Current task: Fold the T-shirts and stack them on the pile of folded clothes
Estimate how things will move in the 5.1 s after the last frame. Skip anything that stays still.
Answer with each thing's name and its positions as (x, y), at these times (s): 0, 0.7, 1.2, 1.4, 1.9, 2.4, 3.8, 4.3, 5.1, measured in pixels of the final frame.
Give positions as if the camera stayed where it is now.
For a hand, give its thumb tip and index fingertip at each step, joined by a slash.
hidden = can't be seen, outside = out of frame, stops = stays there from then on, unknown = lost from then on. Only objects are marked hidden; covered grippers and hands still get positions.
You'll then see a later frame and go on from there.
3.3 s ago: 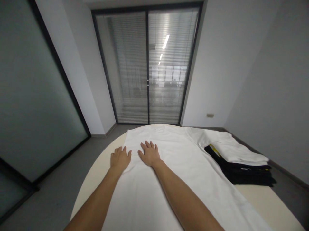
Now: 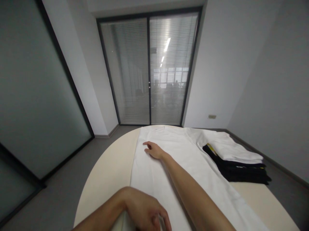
white T-shirt: (173, 176) (170, 173) (168, 168) (170, 171) (172, 172) (174, 178) (177, 180) stops
left hand: outside (146, 184)/(153, 186) (150, 181)/(155, 183) (157, 183)/(161, 187) (157, 196)/(163, 195) (161, 212)/(164, 210) outside unknown
right hand: (146, 150)/(144, 145) (144, 142)/(143, 140) unknown

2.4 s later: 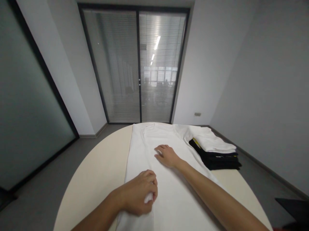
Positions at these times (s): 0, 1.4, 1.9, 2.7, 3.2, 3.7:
left hand: (150, 204)/(154, 202) outside unknown

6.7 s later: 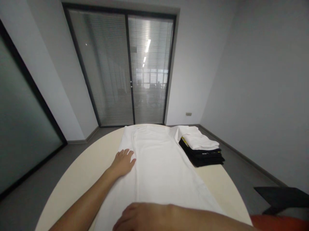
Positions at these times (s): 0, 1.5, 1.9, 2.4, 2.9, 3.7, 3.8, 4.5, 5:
left hand: (134, 159)/(132, 152) (138, 154)/(134, 147) stops

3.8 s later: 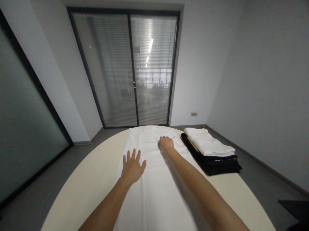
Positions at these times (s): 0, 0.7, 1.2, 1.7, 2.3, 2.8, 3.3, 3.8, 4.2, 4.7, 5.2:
white T-shirt: (156, 175) (155, 175) (155, 177) (154, 176) (149, 178) (150, 178) (151, 177) (152, 171) (153, 176) (153, 178) (152, 180)
right hand: (161, 142)/(161, 141) (162, 140)/(165, 135) (177, 144)/(178, 142) (175, 142)/(174, 137) (157, 152)/(153, 140) (156, 150)/(159, 150) (156, 159)/(158, 151) (157, 160)/(161, 156) (172, 180)/(178, 177) outside/(173, 200) outside

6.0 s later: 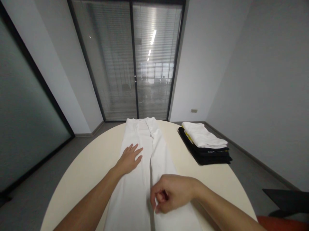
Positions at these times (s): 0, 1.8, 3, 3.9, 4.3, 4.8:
right hand: (161, 217)/(153, 211) outside/(148, 227) (148, 148)/(146, 148) (150, 150)/(148, 143) (154, 158)/(154, 151) (149, 154)/(154, 151)

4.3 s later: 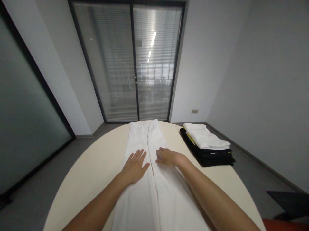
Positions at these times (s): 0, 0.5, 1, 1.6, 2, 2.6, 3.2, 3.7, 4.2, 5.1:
left hand: (148, 164)/(147, 154) (142, 159)/(144, 153) (144, 163)/(145, 154) (145, 164)/(145, 154) (146, 165)/(146, 153) (146, 166)/(146, 153) (147, 185)/(148, 170) (154, 171)/(154, 158) (153, 170)/(154, 156) (153, 168)/(152, 155)
right hand: (156, 160)/(156, 153) (151, 156)/(156, 153) (151, 168)/(156, 166) (156, 182)/(164, 183) (154, 185)/(163, 188) (154, 176)/(148, 151) (154, 213)/(152, 170) (157, 142)/(156, 140) (148, 135)/(153, 131) (148, 133)/(150, 131)

